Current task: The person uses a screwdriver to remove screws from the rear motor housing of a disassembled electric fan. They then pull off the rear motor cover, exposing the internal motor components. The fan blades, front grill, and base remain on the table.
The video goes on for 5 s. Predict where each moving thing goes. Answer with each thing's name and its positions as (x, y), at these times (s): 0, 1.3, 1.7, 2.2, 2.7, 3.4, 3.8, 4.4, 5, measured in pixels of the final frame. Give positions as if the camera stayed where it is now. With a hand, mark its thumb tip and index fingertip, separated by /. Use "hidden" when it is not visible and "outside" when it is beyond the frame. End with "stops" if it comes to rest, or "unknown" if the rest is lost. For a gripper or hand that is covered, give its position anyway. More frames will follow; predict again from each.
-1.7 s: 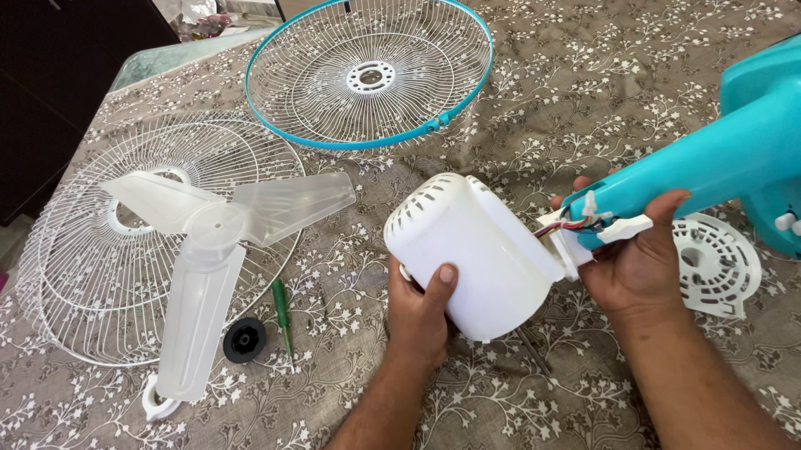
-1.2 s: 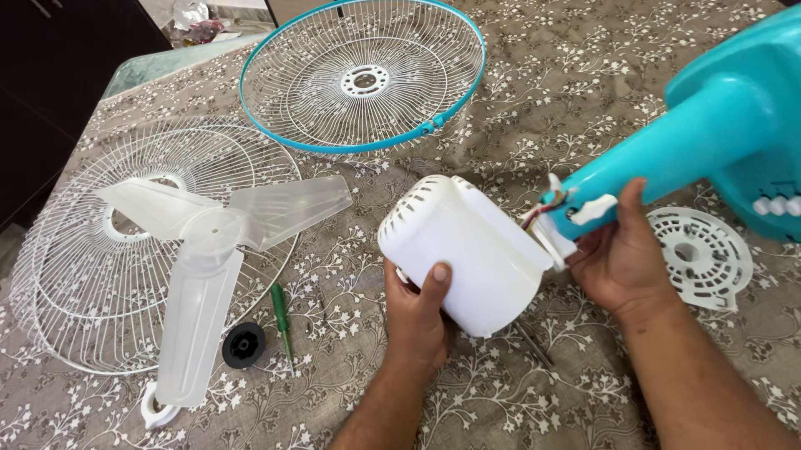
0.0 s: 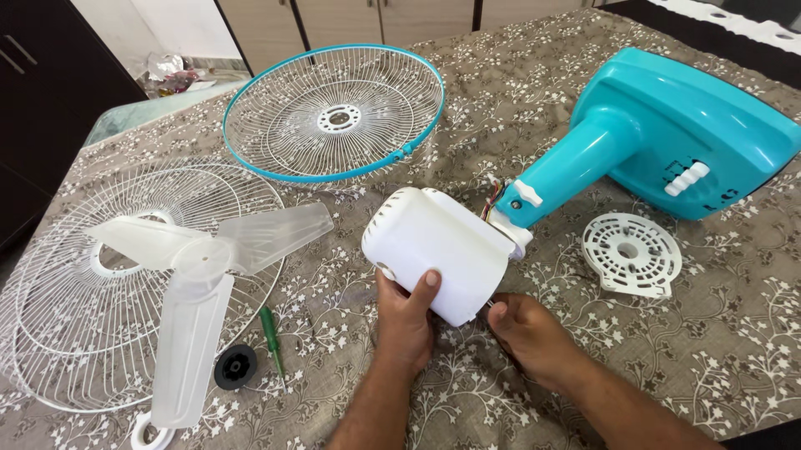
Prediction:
white rear motor cover: (436, 254) (453, 269) (446, 270) (446, 270) (442, 270) (437, 271) (434, 265) (430, 253) (434, 245)
left hand: (436, 273)/(407, 247) (389, 278)/(414, 251) (388, 284)/(388, 229) (396, 273)/(387, 227) (392, 273)/(382, 228) (388, 274)/(371, 226) (375, 265)/(384, 232) (369, 252)/(356, 234) (454, 288)/(384, 231)
right hand: (499, 306)/(465, 311) (534, 292)/(497, 320) (527, 294)/(495, 321) (510, 298)/(492, 320) (504, 301)/(489, 330) (549, 237)/(554, 225) (516, 223)/(504, 204) (524, 218)/(514, 202) (526, 213)/(514, 201)

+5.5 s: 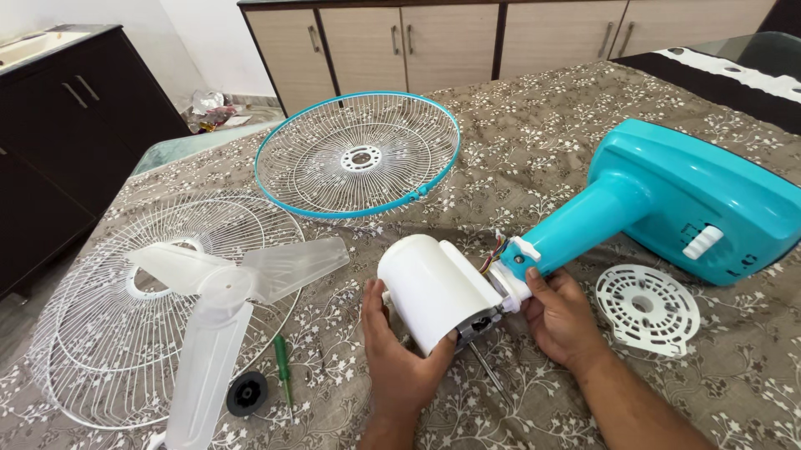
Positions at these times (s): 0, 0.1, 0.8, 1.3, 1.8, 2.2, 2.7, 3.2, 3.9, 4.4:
white rear motor cover: (434, 291) (435, 292) (431, 292) (433, 289) (445, 287) (456, 294) (451, 301) (452, 312) (433, 313) (433, 316)
teal fan stand with motor: (622, 200) (624, 202) (615, 204) (618, 202) (631, 207) (635, 205) (629, 205) (623, 206) (603, 204) (595, 199)
left hand: (447, 332)/(371, 280) (451, 330)/(367, 284) (451, 333)/(375, 297) (451, 332)/(377, 291) (456, 349)/(386, 283) (405, 302)/(420, 291) (415, 306)/(393, 274) (386, 312)/(395, 265) (363, 311)/(402, 284) (369, 320)/(405, 289)
right hand: (531, 269)/(522, 254) (530, 270)/(524, 254) (469, 326)/(464, 335) (474, 342)/(475, 367) (484, 340)/(487, 366) (496, 346)/(503, 376) (496, 349)/(505, 381) (492, 360)/(497, 379) (485, 360)/(496, 390) (486, 360)/(497, 387)

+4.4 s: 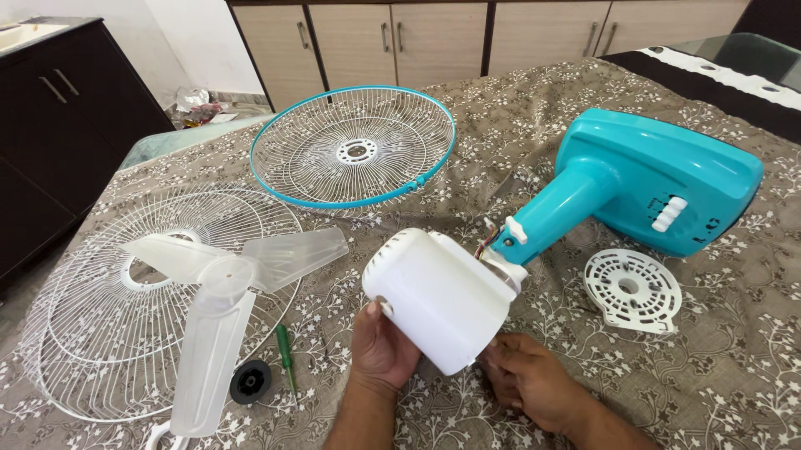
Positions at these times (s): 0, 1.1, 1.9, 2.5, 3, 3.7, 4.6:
white rear motor cover: (438, 297) (424, 292) (428, 292) (429, 299) (432, 299) (454, 295) (454, 284)
teal fan stand with motor: (595, 183) (586, 185) (590, 188) (590, 190) (596, 190) (625, 180) (654, 191)
left hand: (377, 301)/(409, 273) (372, 295)/(372, 263) (379, 294)/(364, 265) (387, 297)/(364, 269) (386, 299)/(369, 270) (362, 305)/(381, 255) (461, 298)/(423, 286)
right hand: (489, 341)/(500, 367) (468, 333)/(465, 348) (488, 316)/(473, 351) (501, 307)/(492, 357) (505, 263)/(488, 262) (525, 260)/(512, 254) (530, 259)/(520, 251)

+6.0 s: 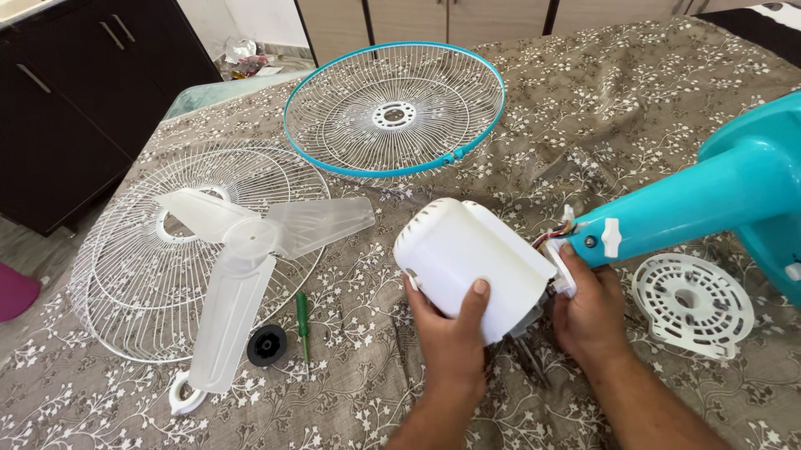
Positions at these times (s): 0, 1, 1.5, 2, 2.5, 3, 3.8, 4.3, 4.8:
white rear motor cover: (472, 267) (453, 263) (447, 266) (433, 262) (428, 263) (423, 268) (428, 264) (432, 276) (470, 275)
teal fan stand with motor: (745, 184) (714, 183) (686, 186) (674, 196) (667, 201) (662, 203) (661, 196) (668, 202) (699, 194)
left hand: (483, 285)/(423, 266) (448, 286)/(411, 246) (441, 278)/(415, 250) (385, 275)/(420, 242) (398, 295)/(419, 239) (398, 298)/(425, 240) (393, 291)/(426, 246) (406, 289)/(419, 242) (409, 275)/(419, 244)
right hand: (569, 249)/(565, 241) (546, 250)/(539, 240) (542, 254)/(549, 242) (428, 326)/(474, 239) (419, 314)/(452, 215) (408, 313)/(397, 237) (407, 311)/(389, 263) (420, 317)/(397, 250) (567, 294)/(561, 313)

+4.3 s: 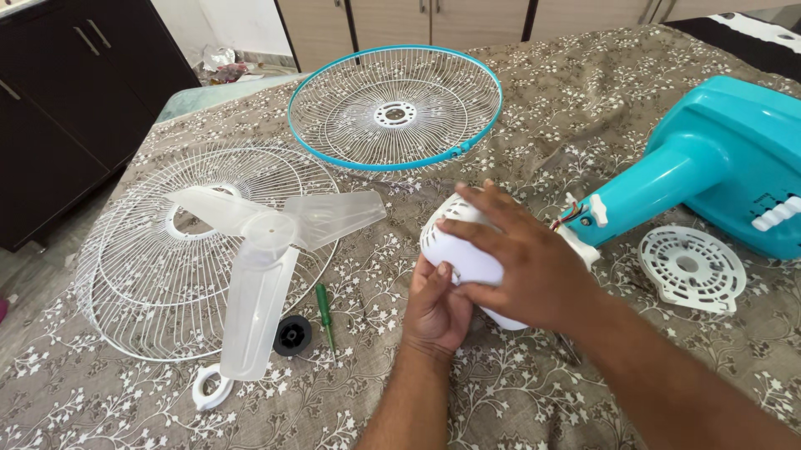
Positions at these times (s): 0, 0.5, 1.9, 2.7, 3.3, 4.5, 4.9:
white rear motor cover: (469, 250) (498, 252) (504, 248) (503, 257) (499, 249) stops
teal fan stand with motor: (691, 165) (710, 162) (706, 162) (692, 162) stops
left hand: (446, 264)/(447, 223) (443, 253)/(444, 227) (509, 274)/(427, 217) (505, 285)/(426, 230) (443, 249)/(424, 227) (534, 272)/(458, 255) (532, 278)/(470, 248)
right hand: (462, 288)/(441, 224) (588, 264)/(580, 285) (584, 268)/(553, 320) (584, 261)/(540, 294) (577, 274)/(545, 304) (561, 279)/(535, 318) (569, 275)/(552, 321)

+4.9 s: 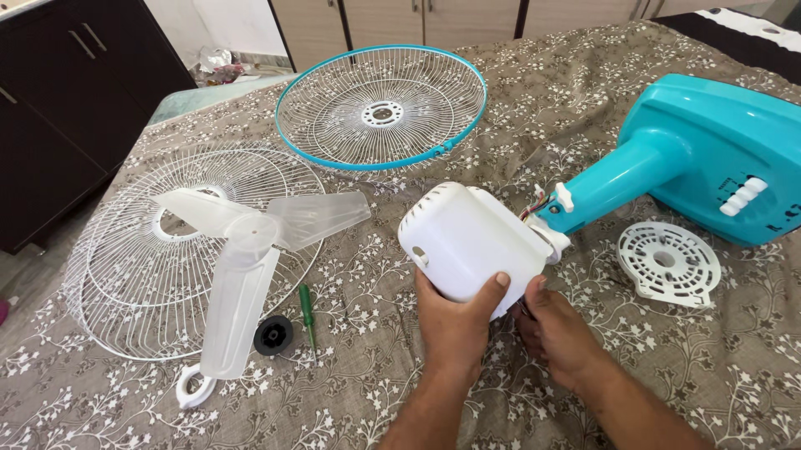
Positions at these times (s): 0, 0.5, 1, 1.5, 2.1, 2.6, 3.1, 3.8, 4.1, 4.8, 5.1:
white rear motor cover: (472, 246) (457, 251) (460, 247) (450, 250) (450, 253) (445, 252) (443, 252) (441, 254) (444, 252) stops
teal fan stand with motor: (660, 156) (651, 156) (655, 157) (644, 159) (644, 157) (633, 156) (619, 159) (622, 161) (632, 160) (627, 153) (624, 152)
left hand: (501, 276)/(444, 247) (488, 292)/(438, 260) (488, 298)/(441, 257) (384, 272)/(416, 246) (397, 267)/(379, 243) (409, 286)/(381, 222) (408, 280)/(377, 220) (402, 279)/(379, 226) (403, 278)/(379, 223) stops
right hand: (544, 273)/(528, 318) (522, 287)/(503, 323) (501, 299)/(551, 250) (461, 318)/(502, 217) (467, 338)/(499, 217) (454, 335)/(517, 224) (455, 321)/(500, 235) (457, 341)/(502, 227) (526, 277)/(529, 292) (519, 262)/(492, 303) (519, 259)/(500, 310)

